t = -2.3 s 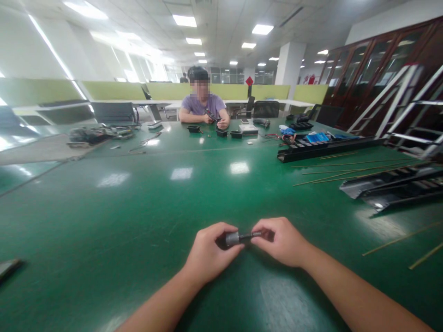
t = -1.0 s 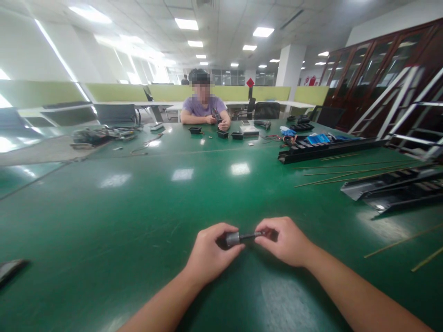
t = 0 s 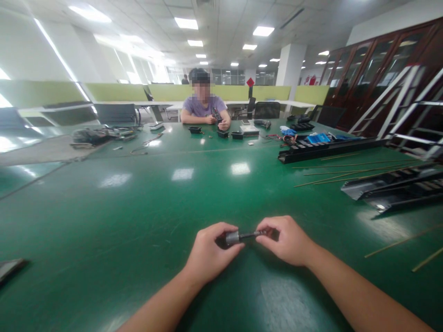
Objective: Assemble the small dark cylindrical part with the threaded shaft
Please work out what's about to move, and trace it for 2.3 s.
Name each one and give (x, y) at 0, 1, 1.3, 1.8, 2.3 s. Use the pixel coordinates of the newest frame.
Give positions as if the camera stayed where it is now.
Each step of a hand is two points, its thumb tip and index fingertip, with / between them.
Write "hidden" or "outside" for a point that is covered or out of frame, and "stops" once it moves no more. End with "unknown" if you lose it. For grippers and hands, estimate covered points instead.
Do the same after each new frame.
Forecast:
right hand: (258, 240)/(256, 238) (260, 238)/(258, 236) (259, 237)/(258, 237) (260, 237)/(258, 236) (272, 213)/(278, 234)

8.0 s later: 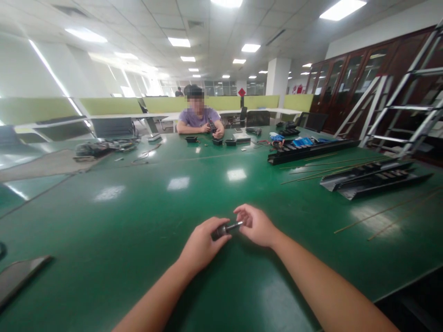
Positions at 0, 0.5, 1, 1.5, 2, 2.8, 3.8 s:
left hand: (229, 236)/(231, 223) (224, 239)/(225, 230) (226, 240)/(227, 233) stops
right hand: (241, 228)/(235, 215) (238, 239)/(231, 229) (237, 241)/(229, 234) (234, 240)/(228, 235) stops

